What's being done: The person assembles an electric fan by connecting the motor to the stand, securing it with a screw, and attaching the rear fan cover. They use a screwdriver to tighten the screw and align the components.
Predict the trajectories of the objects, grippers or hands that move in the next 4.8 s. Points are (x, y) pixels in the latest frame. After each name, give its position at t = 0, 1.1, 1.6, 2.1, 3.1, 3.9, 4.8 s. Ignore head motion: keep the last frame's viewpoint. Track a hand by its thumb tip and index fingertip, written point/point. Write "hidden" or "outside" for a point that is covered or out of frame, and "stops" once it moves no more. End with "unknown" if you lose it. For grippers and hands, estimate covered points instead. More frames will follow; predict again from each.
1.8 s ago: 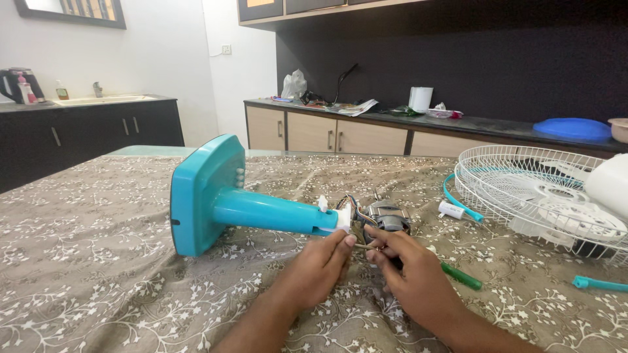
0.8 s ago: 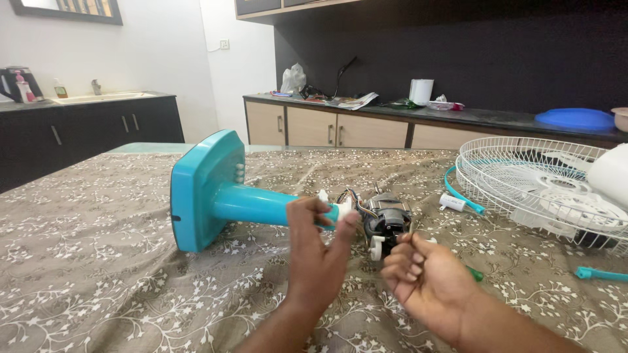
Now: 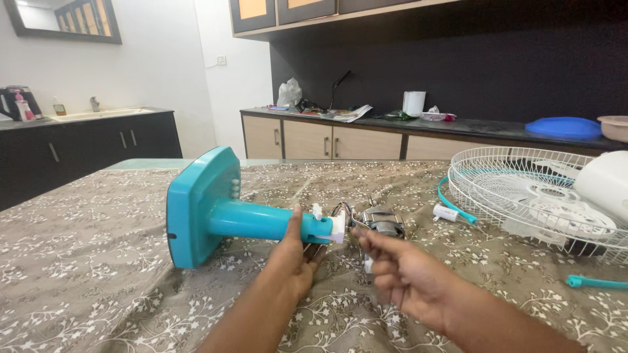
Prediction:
long metal screw: (359, 225) (340, 207) (328, 211) hidden hidden hidden hidden
left hand: (296, 208)/(310, 220) (314, 258)/(319, 247) (317, 250)/(321, 242) (319, 246)/(317, 235) (321, 223)/(321, 222) (310, 213)/(318, 223) (309, 217)/(315, 229)
right hand: (371, 235)/(354, 246) (344, 202)/(347, 203) (330, 212)/(330, 204) (331, 218)/(328, 211) (330, 220)/(317, 207) (330, 224)/(317, 206) (344, 255)/(326, 213)

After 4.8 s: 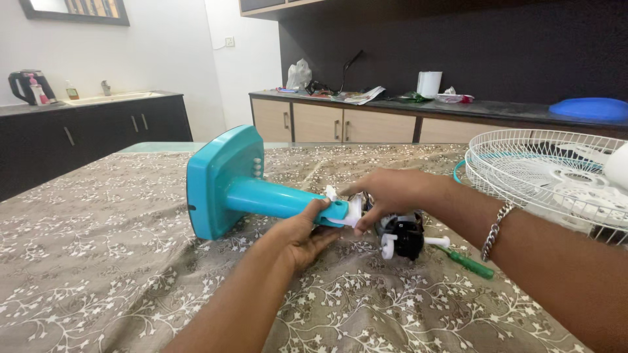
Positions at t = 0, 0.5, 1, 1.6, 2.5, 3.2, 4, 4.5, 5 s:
turquoise fan stand with base: (251, 192) (246, 193) (241, 192) (240, 202) (239, 201) (237, 201) (248, 190) (247, 187) (246, 195)
grey and black fan motor: (401, 231) (410, 246) (411, 257) (418, 234) (418, 234) (406, 229) (411, 227) (411, 227) (410, 252)
left hand: (324, 199)/(330, 211) (327, 209)/(334, 215) (318, 192)/(336, 206) (329, 198)/(340, 198) (330, 191)/(339, 196) (323, 208)/(332, 215) (329, 209)/(339, 213) (332, 210)/(336, 210) (325, 209)/(338, 216)
right hand: (360, 237)/(341, 195) (365, 242)/(360, 199) (365, 244)/(371, 198) (516, 190)/(506, 184) (447, 176)/(435, 172) (413, 170)/(405, 181) (399, 173)/(398, 180) (395, 176)/(390, 190) (364, 189)/(348, 173)

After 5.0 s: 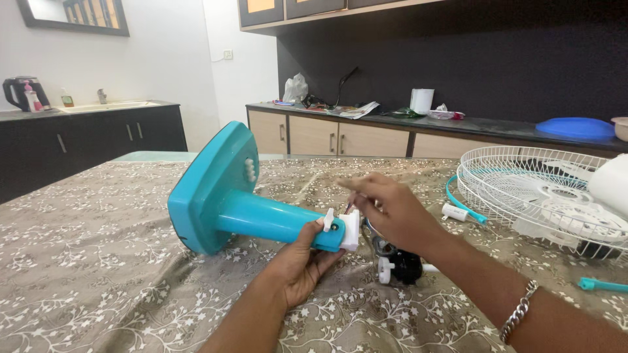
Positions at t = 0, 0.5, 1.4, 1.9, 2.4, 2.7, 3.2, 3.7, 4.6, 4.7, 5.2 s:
right hand: (357, 202)/(342, 186) (343, 234)/(343, 222) (335, 236)/(335, 223) (341, 232)/(339, 219) (340, 236)/(338, 227) (338, 236)/(338, 228) (340, 228)/(343, 212) (340, 234)/(340, 211) (348, 183)/(330, 195) (365, 118)/(340, 134) (344, 15)/(317, 41)

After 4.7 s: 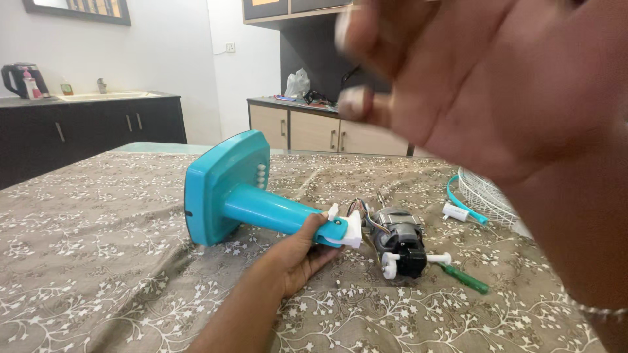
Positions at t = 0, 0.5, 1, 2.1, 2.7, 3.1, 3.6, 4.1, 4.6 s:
right hand: (379, 108)/(350, 125) outside/(332, 25) unknown

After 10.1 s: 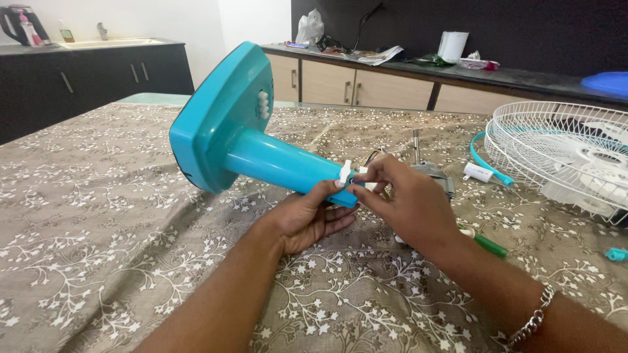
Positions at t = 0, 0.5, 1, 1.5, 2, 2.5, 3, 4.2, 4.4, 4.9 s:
turquoise fan stand with base: (244, 144) (246, 143) (248, 144) (251, 144) (253, 154) (252, 145) (244, 152) (209, 151) (213, 151) (221, 156)
grey and black fan motor: (433, 182) (433, 182) (433, 182) (433, 182) (422, 199) (421, 197) (420, 194) (429, 183) (424, 186) (420, 195)
left hand: (341, 184)/(350, 187) (342, 184)/(350, 187) (342, 182)/(351, 187) (343, 183)/(352, 188) (342, 177)/(348, 184) (343, 183)/(341, 173) (348, 178)/(335, 165) (317, 136)/(311, 141) (317, 141)/(315, 147) (323, 149)/(320, 151)
right hand: (353, 193)/(371, 178) (356, 192)/(374, 177) (355, 200)/(371, 180) (364, 190)/(384, 190) (402, 220)/(428, 166) (415, 240)/(423, 185) (413, 233)/(414, 194) (433, 137)/(416, 139) (425, 145)/(411, 149) (446, 166)/(448, 166)

